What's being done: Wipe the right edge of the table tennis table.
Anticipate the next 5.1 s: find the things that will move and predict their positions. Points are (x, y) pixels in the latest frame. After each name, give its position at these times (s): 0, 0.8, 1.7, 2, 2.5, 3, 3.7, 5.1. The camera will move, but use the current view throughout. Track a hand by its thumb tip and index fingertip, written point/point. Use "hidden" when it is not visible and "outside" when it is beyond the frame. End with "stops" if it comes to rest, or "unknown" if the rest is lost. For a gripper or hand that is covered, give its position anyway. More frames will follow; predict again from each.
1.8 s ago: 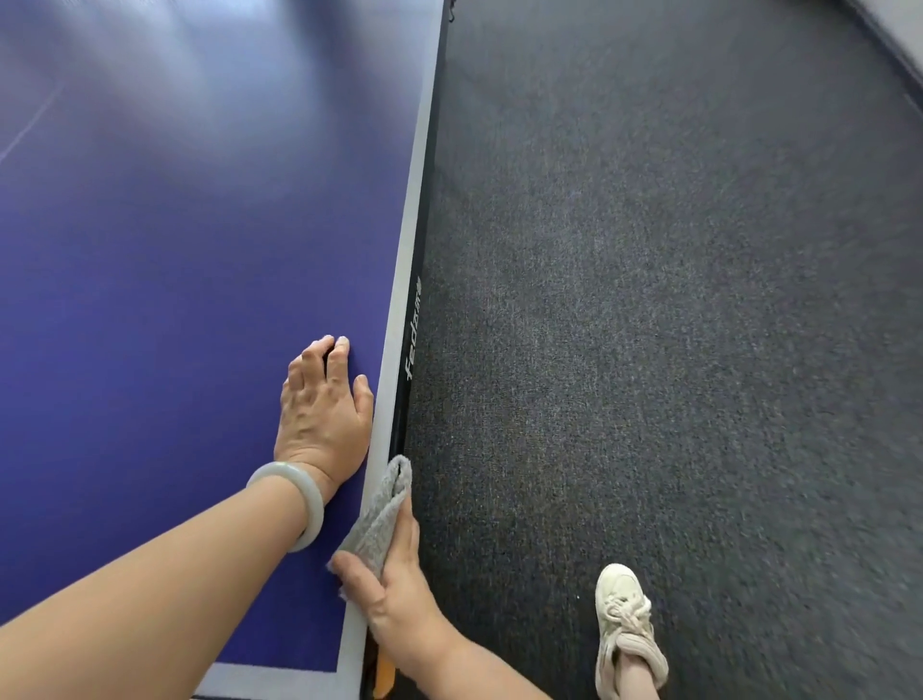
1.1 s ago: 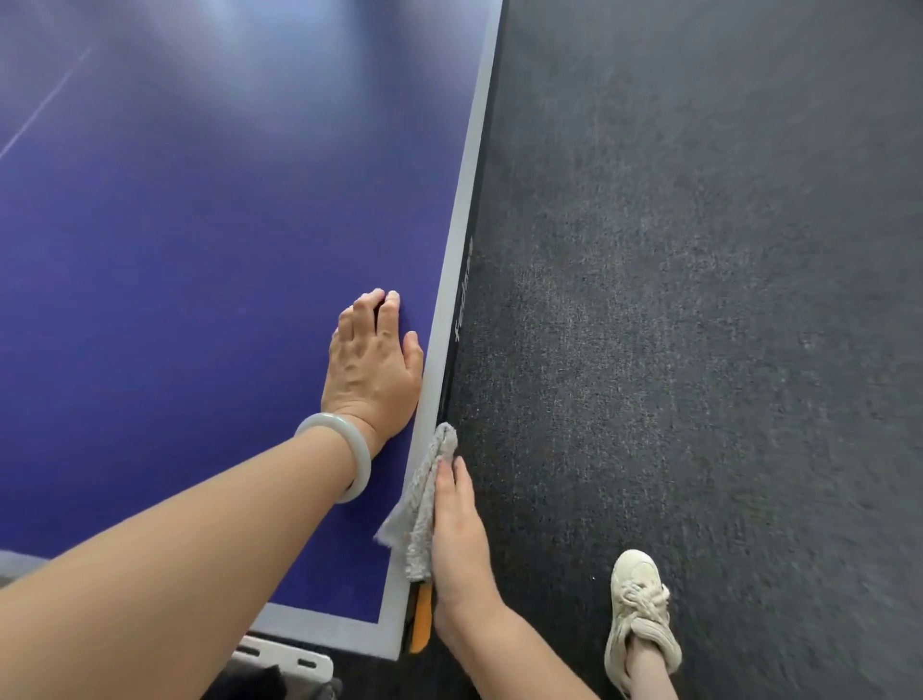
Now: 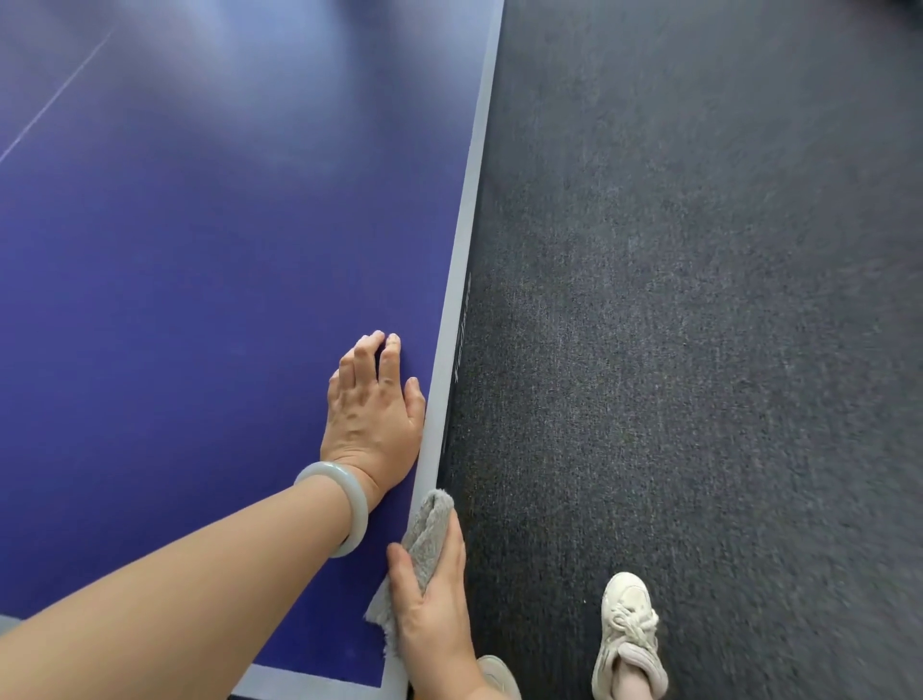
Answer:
gray cleaning cloth: (421, 548) (423, 545) (452, 391) (451, 364) (454, 348) (459, 288) (461, 248) (480, 155)
left hand: (409, 380)/(389, 340) (409, 381)/(387, 339) (402, 377)/(386, 338) (401, 378)/(385, 339) (401, 378)/(389, 336) (414, 240)/(397, 203) (411, 238)/(399, 205) (443, 131)/(428, 98)
right hand: (392, 544)/(449, 497) (398, 542)/(445, 495) (436, 386)/(461, 358) (436, 351)/(453, 333) (438, 334)/(455, 316) (446, 271)/(460, 276) (450, 228)/(472, 230) (467, 138)/(476, 160)

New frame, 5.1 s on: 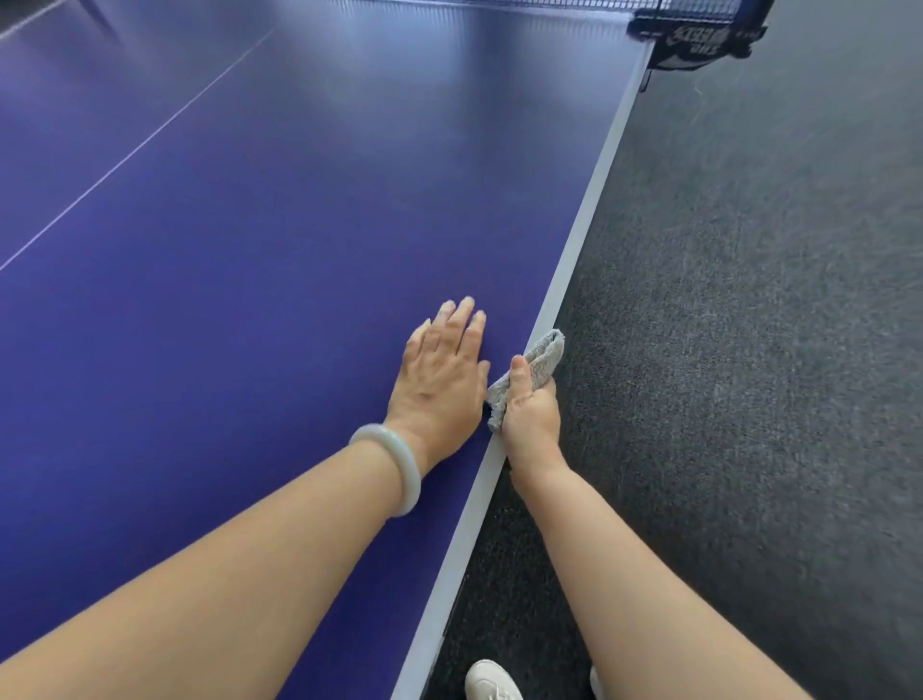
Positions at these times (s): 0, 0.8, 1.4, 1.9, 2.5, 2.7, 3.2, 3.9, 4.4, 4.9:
gray cleaning cloth: (529, 371) (533, 347) (547, 310) (568, 254) (583, 209) (566, 266) (568, 257) (593, 182) (590, 189) (623, 102)
left hand: (481, 357)/(473, 305) (494, 323)/(486, 280) (495, 321)/(487, 281) (542, 230)/(537, 191) (535, 219)/(538, 187) (537, 217)/(537, 187) (541, 218)/(539, 190) (547, 218)/(538, 198) (587, 121)/(587, 96) (599, 99)/(597, 78)
right hand: (514, 357)/(525, 365) (514, 326)/(546, 322) (542, 286)/(566, 287) (557, 242)/(586, 248) (574, 200)/(597, 202) (555, 251)/(585, 246) (551, 241)/(587, 236) (590, 160)/(599, 184) (587, 165)/(605, 183) (624, 80)/(641, 105)

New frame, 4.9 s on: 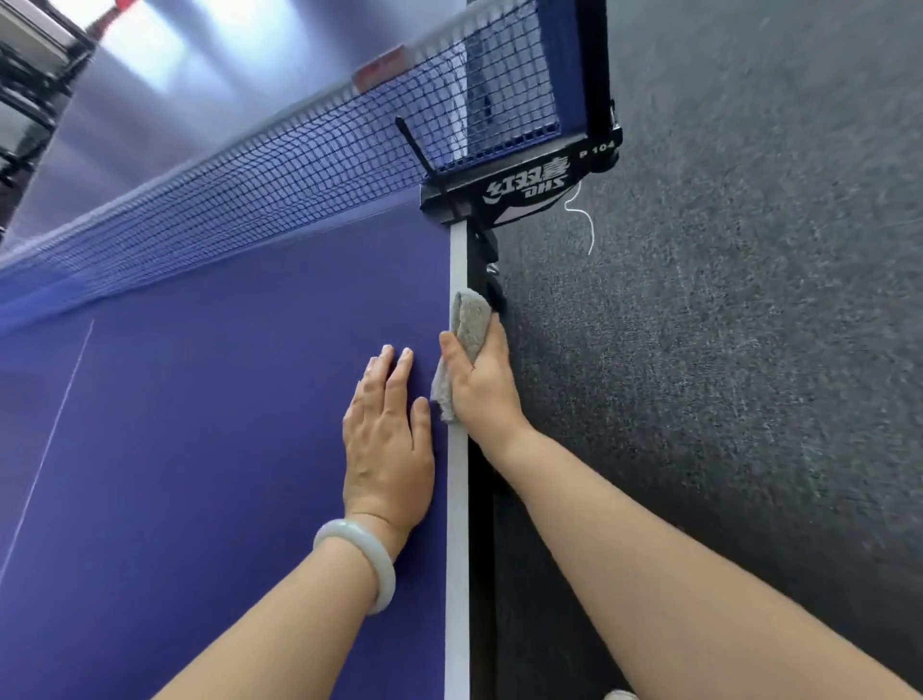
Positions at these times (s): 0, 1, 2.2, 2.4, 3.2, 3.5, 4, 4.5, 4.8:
gray cleaning cloth: (463, 342) (461, 247) (457, 374) (466, 421) (460, 485) (462, 474) outside outside outside
left hand: (416, 397)/(403, 351) (420, 399)/(408, 354) (417, 401)/(405, 353) (417, 401)/(404, 355) (404, 422)/(403, 386) outside/(360, 645) outside/(347, 678) outside/(344, 678) outside/(344, 681)
right hand: (443, 332)/(495, 311) (436, 233)/(466, 262) (438, 376)/(485, 326) (440, 422)/(488, 362) (437, 488)/(479, 425) (440, 484)/(474, 428) outside outside outside

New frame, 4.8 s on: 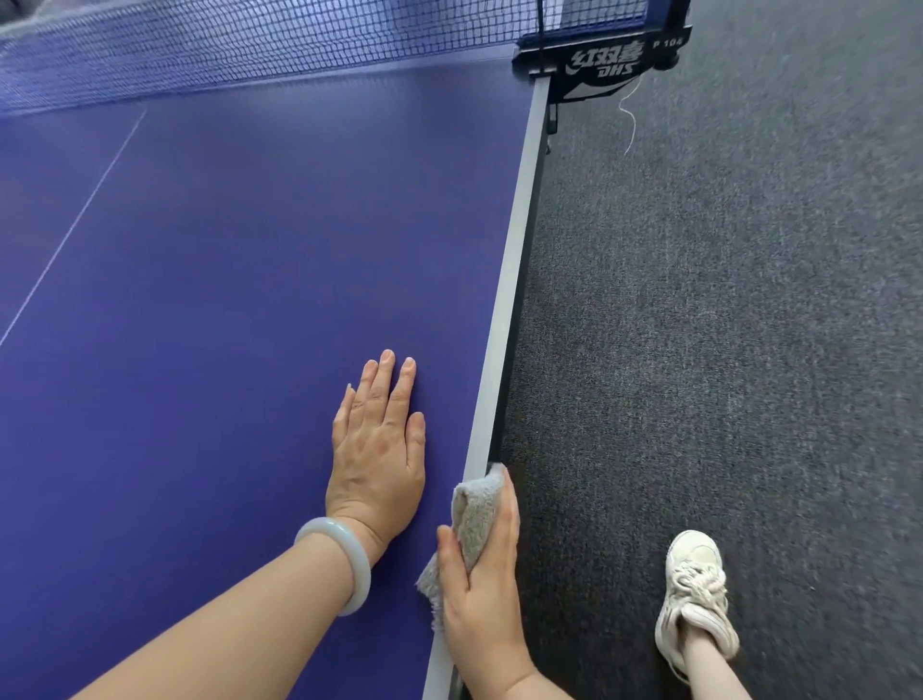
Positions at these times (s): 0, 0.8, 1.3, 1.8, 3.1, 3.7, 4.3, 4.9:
gray cleaning cloth: (469, 531) (462, 563) (461, 583) (465, 576) (460, 577) (452, 623) (445, 658) outside
left hand: (412, 413)/(404, 358) (412, 413)/(405, 358) (412, 412)/(404, 359) (413, 413)/(405, 359) (362, 695)/(354, 605) (362, 680)/(355, 598) (362, 672)/(354, 599) (353, 688)/(366, 629)
right hand: (442, 526)/(497, 469) (436, 554)/(492, 494) (432, 581)/(492, 516) (436, 573)/(490, 513) (436, 573)/(461, 546) (433, 627)/(472, 580) (422, 671)/(464, 617) outside

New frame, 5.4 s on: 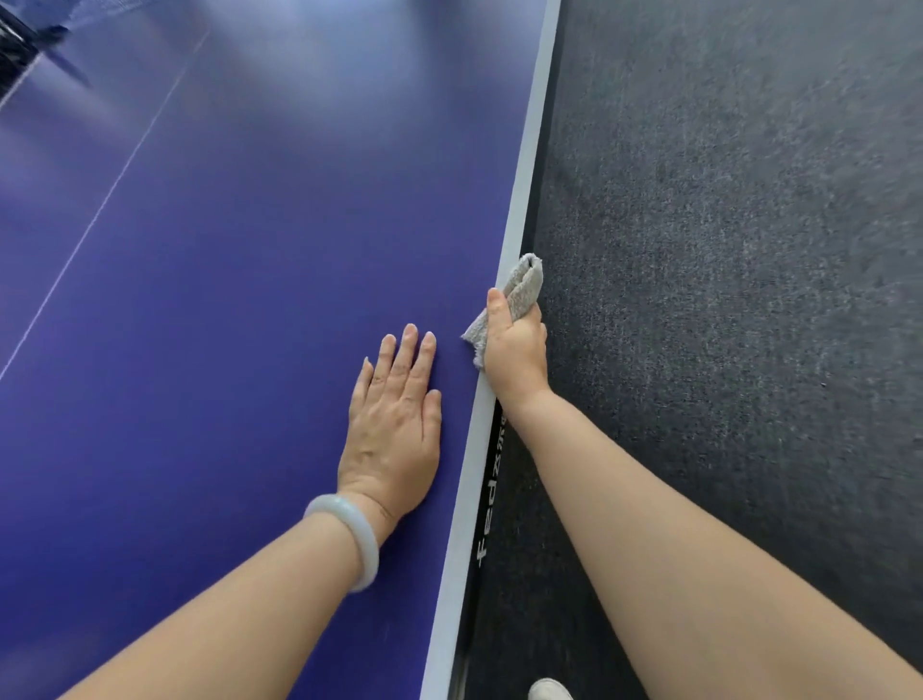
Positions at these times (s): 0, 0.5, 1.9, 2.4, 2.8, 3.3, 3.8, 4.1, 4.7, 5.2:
gray cleaning cloth: (509, 300) (498, 341) outside outside outside (457, 593) (475, 431) (488, 360) (516, 217) (534, 128)
left hand: (428, 388)/(422, 330) (425, 385)/(421, 332) (417, 515)/(425, 443) (417, 507)/(423, 445) (419, 508)/(423, 444) (415, 507)/(420, 445) (421, 515)/(426, 446) (427, 412)/(443, 388) (459, 279)/(448, 235) (463, 229)/(454, 231)
right hand: (495, 289)/(516, 290) (476, 335)/(516, 313) outside/(475, 646) outside/(475, 681) outside (431, 596)/(484, 543) (461, 419)/(497, 397) (476, 343)/(505, 338) (509, 194)/(532, 208) (529, 100)/(545, 121)

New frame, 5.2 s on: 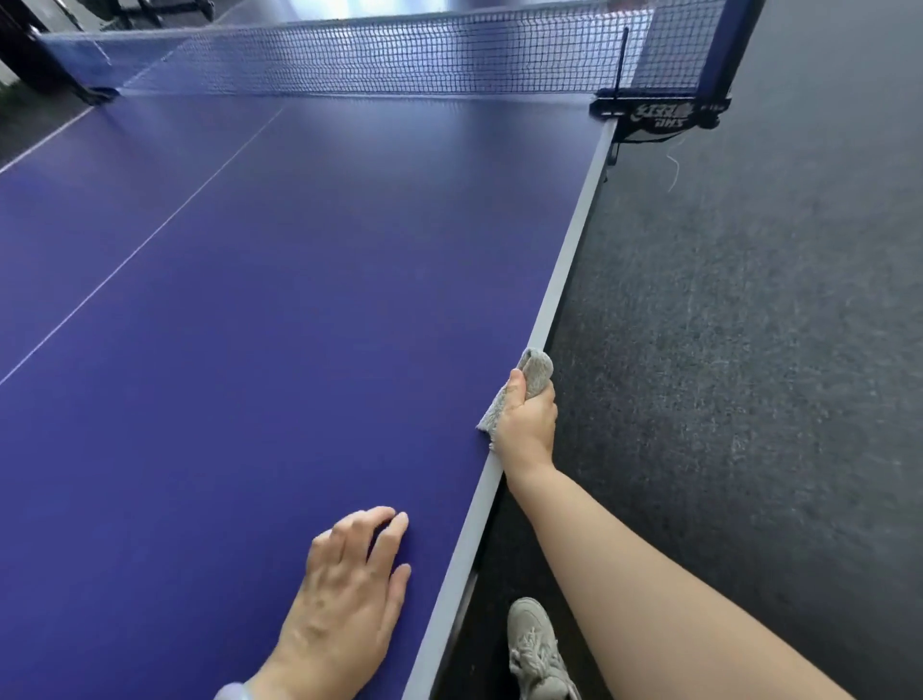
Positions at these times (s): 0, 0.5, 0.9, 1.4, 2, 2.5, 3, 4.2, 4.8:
gray cleaning cloth: (522, 387) (558, 292) (589, 201) (604, 166) (814, 78) outside (683, 30) (640, 47) (632, 47)
left hand: (405, 551)/(404, 518) (522, 278)/(516, 257) (564, 189)/(560, 160) (568, 184)/(561, 161) (581, 168)/(577, 163) outside (641, 19)/(631, 26) (613, 48)/(608, 42) (612, 48)/(609, 40)
right hand: (519, 369)/(536, 373) (560, 273)/(565, 289) (582, 190)/(594, 204) (596, 152)/(602, 160) (805, 50)/(784, 71) outside (673, 22)/(668, 26) (633, 32)/(630, 33) (631, 31)/(638, 43)

